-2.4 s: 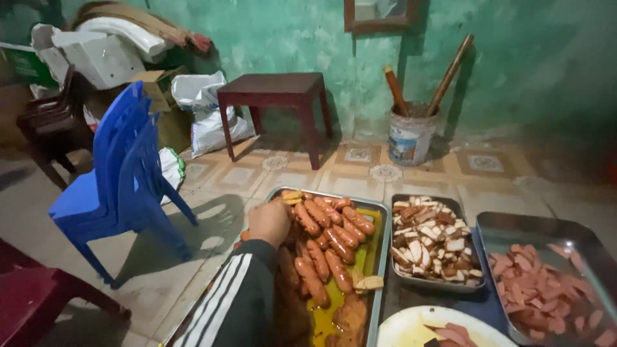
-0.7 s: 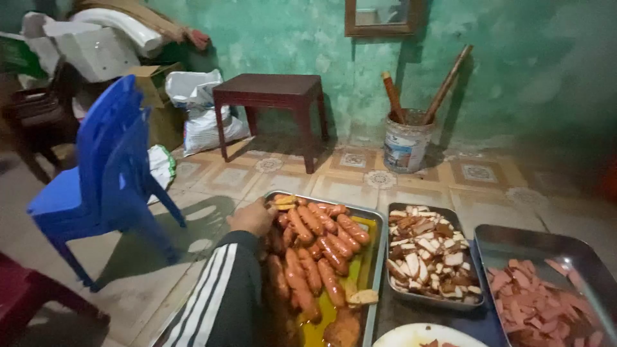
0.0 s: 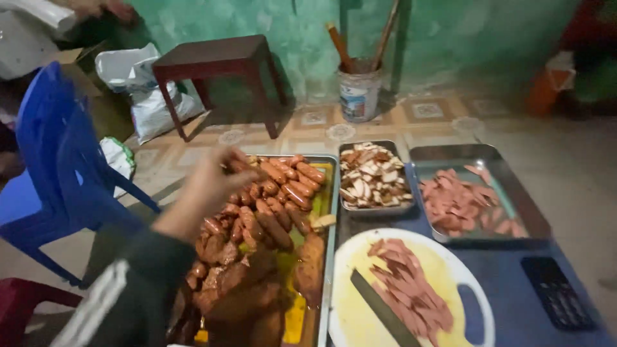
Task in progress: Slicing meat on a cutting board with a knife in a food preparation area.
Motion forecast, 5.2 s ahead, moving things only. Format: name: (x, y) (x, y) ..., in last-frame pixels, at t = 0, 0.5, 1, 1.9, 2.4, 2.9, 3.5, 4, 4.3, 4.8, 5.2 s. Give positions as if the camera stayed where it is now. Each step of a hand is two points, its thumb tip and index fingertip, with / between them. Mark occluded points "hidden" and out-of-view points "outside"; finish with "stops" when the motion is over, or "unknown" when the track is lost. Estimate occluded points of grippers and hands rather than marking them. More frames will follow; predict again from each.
kitchen knife with wooden handle: hidden (406, 318) (401, 326) (381, 312) (413, 344) (413, 346) outside outside outside outside outside
fried sausage: (237, 169) (382, 324) (385, 321) (379, 314) (383, 320) (366, 319) (374, 323) (369, 326) (370, 322) (374, 331) (373, 329)
left hand: (256, 177)/(251, 172) (388, 333)/(385, 314) (385, 324)/(379, 313) (380, 322)/(375, 314) (382, 321)/(372, 312) (362, 306)/(351, 281) (372, 344)/(381, 338) (361, 324)/(362, 322) (363, 327)/(367, 318) (374, 333)/(372, 314) (368, 333)/(373, 318)

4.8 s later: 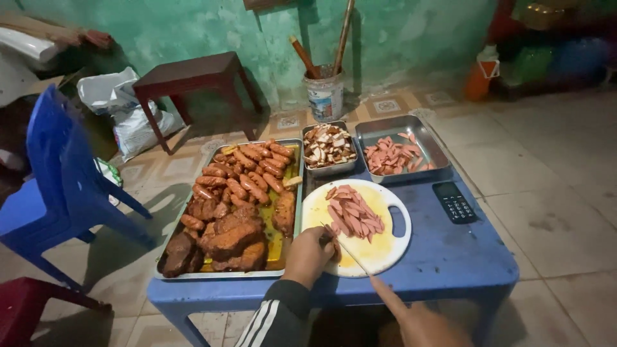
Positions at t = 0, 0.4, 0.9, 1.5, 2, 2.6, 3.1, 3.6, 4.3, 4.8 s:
kitchen knife with wooden handle: (357, 260) (347, 252) (341, 244) (353, 258) (355, 258) (348, 259) (353, 262) (354, 262) (346, 251) (348, 257)
left hand: (331, 245)/(331, 236) (328, 247)/(332, 239) (328, 248)/(332, 241) (329, 247)/(330, 244) (329, 247)/(329, 246) (328, 249)/(327, 250) (327, 250)/(326, 253) (335, 259)/(334, 254) (337, 250)/(333, 250) (334, 252)/(333, 251)
right hand: (390, 341)/(372, 271) (390, 314)/(358, 262) (385, 301)/(354, 260) (398, 325)/(371, 269) (395, 327)/(376, 266) (391, 320)/(366, 269) (398, 328)/(374, 272) (395, 326)/(376, 270) (383, 312)/(362, 263) (387, 314)/(364, 264)

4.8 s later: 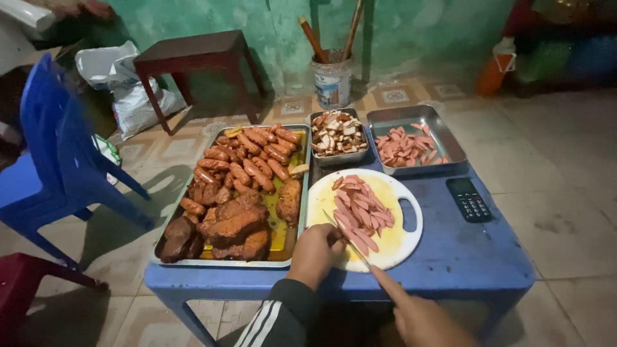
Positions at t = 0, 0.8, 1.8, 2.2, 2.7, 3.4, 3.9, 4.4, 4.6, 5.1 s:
kitchen knife with wooden handle: (356, 250) (348, 243) (359, 251) (347, 246) (372, 225) (376, 221) (364, 234) (355, 234) (347, 229) (361, 243)
fried sausage: (338, 243) (338, 238) (335, 244) (336, 240) (332, 198) (316, 187) (315, 215) (341, 235) stops
left hand: (340, 243)/(339, 242) (339, 246)/(335, 246) (338, 246)/(336, 247) (337, 247)/(335, 246) (335, 202)/(338, 195) (325, 185)/(319, 198) (318, 222)/(325, 215) (340, 235)/(342, 227) stops
right hand: (394, 311)/(372, 258) (392, 308)/(365, 260) (397, 312)/(374, 262) (387, 308)/(362, 260) (403, 277)/(387, 234) (401, 270)/(398, 228) (399, 274)/(380, 238) (390, 296)/(366, 245) (385, 283)/(356, 240) (397, 310)/(372, 255)

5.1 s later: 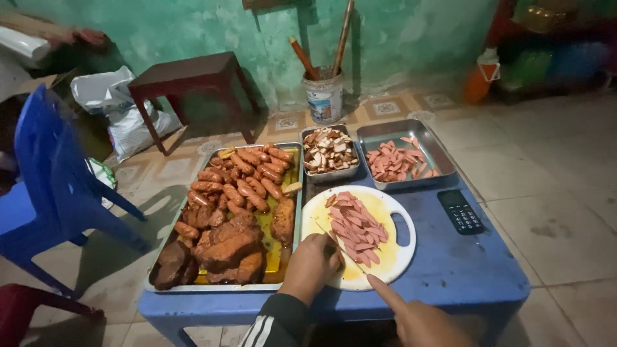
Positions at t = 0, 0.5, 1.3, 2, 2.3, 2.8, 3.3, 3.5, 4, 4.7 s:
kitchen knife with wooden handle: (355, 262) (358, 265) (359, 267) (361, 273) (342, 257) (356, 271) (355, 275) (352, 271) (356, 274) (347, 261)
left hand: (336, 255)/(333, 248) (337, 257)/(335, 250) (338, 258)/(332, 255) (339, 260)/(334, 257) (341, 262)/(335, 259) (339, 262)/(336, 260) (335, 262)/(332, 261) stops
right hand: (394, 331)/(367, 273) (390, 335)/(373, 275) (399, 335)/(378, 278) (397, 345)/(381, 283) (390, 320)/(360, 273) (401, 340)/(380, 281) (398, 335)/(374, 282) (397, 338)/(374, 282) (396, 337)/(375, 281) (397, 323)/(371, 275)

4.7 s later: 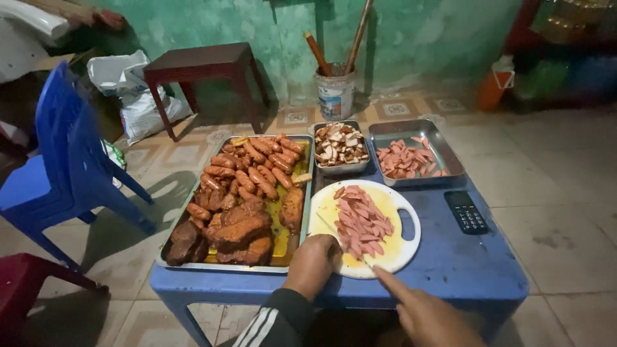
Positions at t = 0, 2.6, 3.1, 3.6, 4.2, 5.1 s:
kitchen knife with wooden handle: (354, 250) hidden (435, 186) (434, 182) (433, 179) (439, 181)
pile of pink sausage slices: (362, 221) (396, 155) (370, 237) (367, 231) (354, 229) (355, 214)
left hand: (335, 253)/(335, 253) (386, 154)/(382, 156) (365, 214)/(364, 217) (369, 232)/(364, 235) (352, 244)/(345, 214) (350, 213)/(353, 216)

